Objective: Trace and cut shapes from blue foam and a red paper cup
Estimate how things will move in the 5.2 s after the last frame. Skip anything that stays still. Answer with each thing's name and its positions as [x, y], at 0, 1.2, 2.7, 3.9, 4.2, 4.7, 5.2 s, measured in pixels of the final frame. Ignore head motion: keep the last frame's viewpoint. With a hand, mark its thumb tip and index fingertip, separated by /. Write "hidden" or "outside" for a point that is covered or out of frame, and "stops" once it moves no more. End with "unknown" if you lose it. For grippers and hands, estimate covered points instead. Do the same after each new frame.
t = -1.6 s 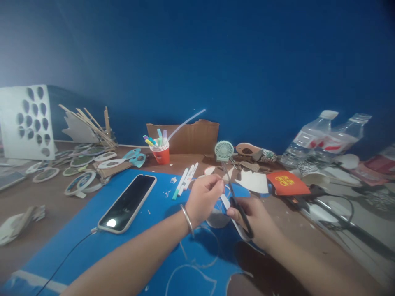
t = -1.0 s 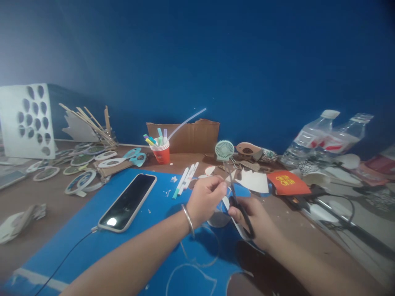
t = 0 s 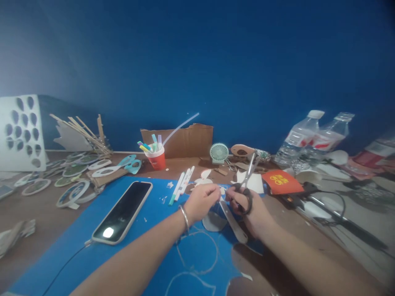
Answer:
black and white scissors: [240, 192] [244, 193] [243, 194] [228, 206] stops
left hand: [219, 192]/[217, 203] [230, 202]/[228, 190] [228, 193]/[227, 199] [225, 188]/[225, 200] stops
right hand: [227, 192]/[229, 198] [230, 197]/[233, 201] [229, 195]/[232, 200] [222, 209]/[223, 219] [222, 209]/[224, 219] [221, 210]/[227, 219] [220, 211]/[230, 219]

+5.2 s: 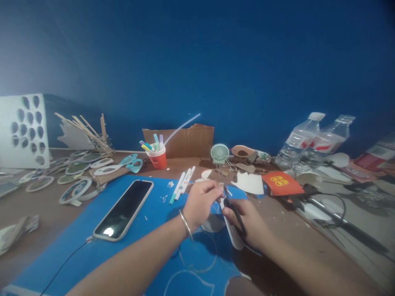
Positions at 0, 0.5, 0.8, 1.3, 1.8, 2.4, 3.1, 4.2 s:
left hand: [222, 189]/[222, 199] [221, 187]/[220, 198] [221, 188]/[220, 196] [220, 186]/[218, 196] [219, 184]/[217, 194] [218, 182]/[217, 192] [217, 182]/[216, 190] [216, 184]/[218, 198]
right hand: [219, 210]/[229, 219] [221, 208]/[229, 219] [221, 208]/[233, 219] [222, 207]/[234, 218] [223, 207]/[236, 218] [222, 207]/[237, 217] [221, 207]/[238, 217] [217, 211]/[233, 221]

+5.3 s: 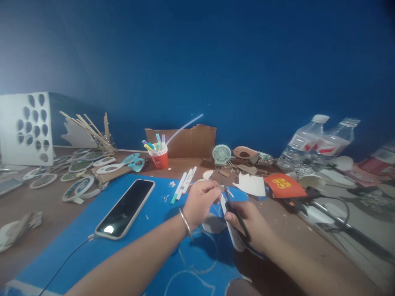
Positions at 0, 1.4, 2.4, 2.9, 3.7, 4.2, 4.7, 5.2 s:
right hand: [223, 214]/[233, 222] [226, 215]/[228, 221] [226, 213]/[236, 222] [225, 213]/[238, 222] [223, 216]/[230, 222] [222, 217]/[225, 219] [226, 220]/[224, 221] [225, 223]/[224, 222]

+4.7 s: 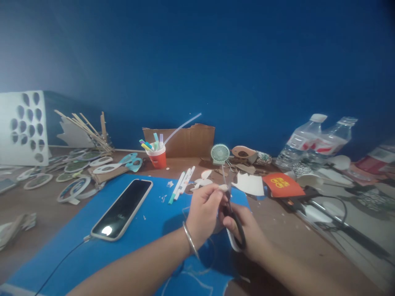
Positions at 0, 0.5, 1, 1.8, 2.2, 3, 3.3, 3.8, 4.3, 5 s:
left hand: [220, 191]/[224, 202] [221, 196]/[223, 207] [221, 193]/[226, 206] [221, 193]/[226, 206] [220, 194]/[226, 206] [220, 188]/[221, 203] [222, 190]/[217, 203] [220, 187]/[217, 200] [218, 192]/[215, 204] [219, 195]/[214, 206]
right hand: [223, 220]/[222, 221] [223, 223]/[222, 223] [224, 222]/[220, 220] [223, 221]/[222, 222] [223, 221]/[223, 222] [226, 224]/[225, 226] [228, 223]/[227, 228] [226, 216]/[232, 224] [222, 214]/[223, 219] [225, 218]/[229, 221]

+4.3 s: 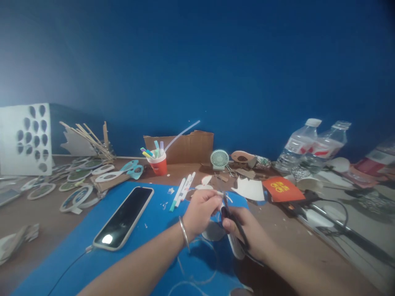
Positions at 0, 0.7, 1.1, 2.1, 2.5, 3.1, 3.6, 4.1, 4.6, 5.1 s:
left hand: [219, 199]/[216, 211] [220, 202]/[215, 213] [221, 201]/[214, 213] [221, 197]/[220, 216] [221, 202]/[214, 215] [221, 200]/[212, 213] [221, 198]/[212, 212] [219, 197]/[210, 211] stops
right hand: [222, 221]/[224, 226] [226, 225]/[230, 228] [227, 225]/[232, 230] [225, 222]/[228, 227] [225, 224]/[230, 228] [227, 225]/[233, 231] [227, 224]/[230, 229] [225, 224]/[230, 230] [223, 223]/[231, 231] [223, 223]/[234, 231]

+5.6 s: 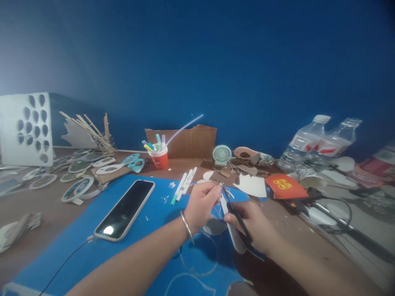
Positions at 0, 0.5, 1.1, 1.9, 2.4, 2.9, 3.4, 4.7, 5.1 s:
left hand: [220, 187]/[217, 204] [223, 194]/[221, 209] [222, 193]/[217, 207] [224, 192]/[216, 206] [223, 192]/[214, 205] [221, 192]/[212, 205] [221, 192]/[212, 203] [218, 189]/[211, 200] [216, 187]/[210, 199]

